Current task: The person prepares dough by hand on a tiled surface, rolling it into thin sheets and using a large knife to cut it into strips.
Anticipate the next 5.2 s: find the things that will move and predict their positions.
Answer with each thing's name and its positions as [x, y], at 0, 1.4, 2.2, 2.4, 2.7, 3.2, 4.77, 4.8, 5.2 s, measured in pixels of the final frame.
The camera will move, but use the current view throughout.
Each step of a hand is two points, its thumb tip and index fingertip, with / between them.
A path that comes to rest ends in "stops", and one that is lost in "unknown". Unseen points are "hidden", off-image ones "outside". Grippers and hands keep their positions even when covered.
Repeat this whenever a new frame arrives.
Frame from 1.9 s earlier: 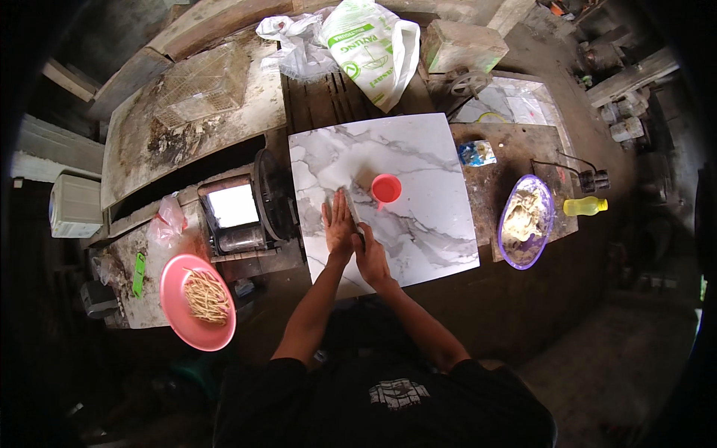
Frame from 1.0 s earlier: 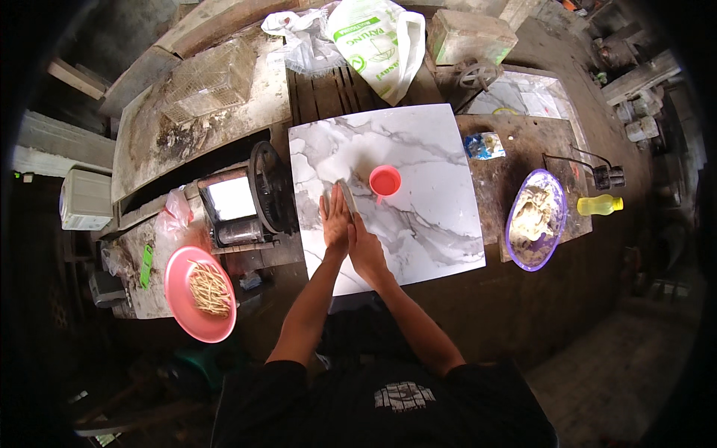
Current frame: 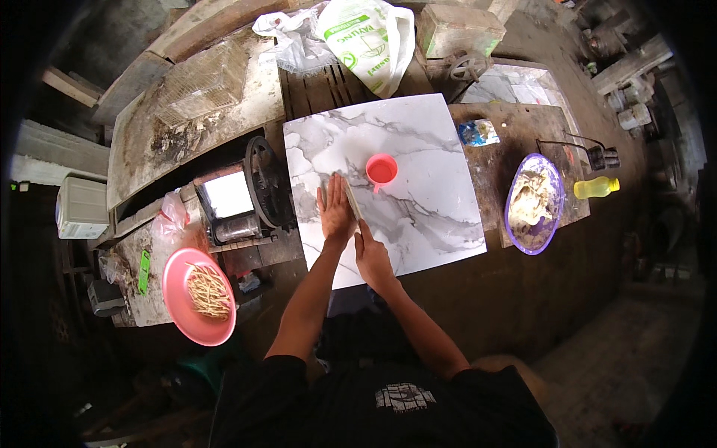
right hand: [356, 243]/[362, 225] [351, 228]/[356, 214] [348, 228]/[355, 213] [350, 233]/[356, 218] [354, 241]/[359, 224] unknown

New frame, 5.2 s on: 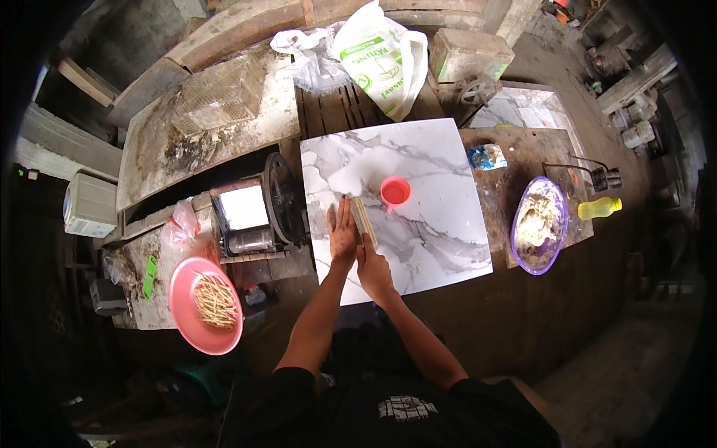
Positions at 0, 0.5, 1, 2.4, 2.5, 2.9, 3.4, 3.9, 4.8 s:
large knife: [357, 224] [360, 235] [364, 238] [355, 223] [354, 222] [359, 231] [366, 241] [357, 219] [350, 222]
left hand: [354, 233]/[351, 208] [357, 226]/[349, 202] [354, 222]/[348, 202] [354, 234]/[348, 208] [353, 231]/[348, 206] [354, 224]/[349, 199] [354, 218]/[348, 198] [355, 230]/[350, 204] [348, 229]/[342, 204]
right hand: [358, 253]/[366, 239] [362, 265]/[369, 249] [367, 272]/[372, 258] [357, 250]/[364, 237] [356, 252]/[364, 238] [360, 260]/[366, 246] [367, 272]/[373, 258] [358, 244]/[365, 232] [350, 250]/[358, 237]

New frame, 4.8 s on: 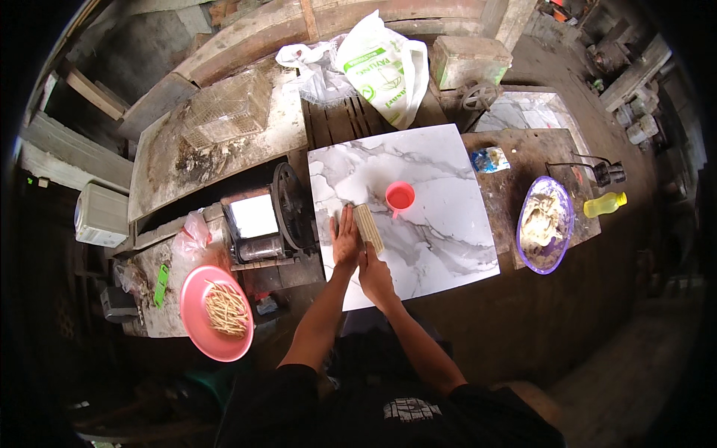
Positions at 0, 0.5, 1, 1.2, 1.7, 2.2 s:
large knife: [360, 232] [368, 246] [371, 239] [368, 229] [360, 226] [360, 231]
right hand: [360, 260]/[368, 247] [370, 277]/[377, 263] [375, 268]/[380, 256] [370, 253]/[376, 242] [362, 252]/[369, 240] [361, 257]/[371, 245]

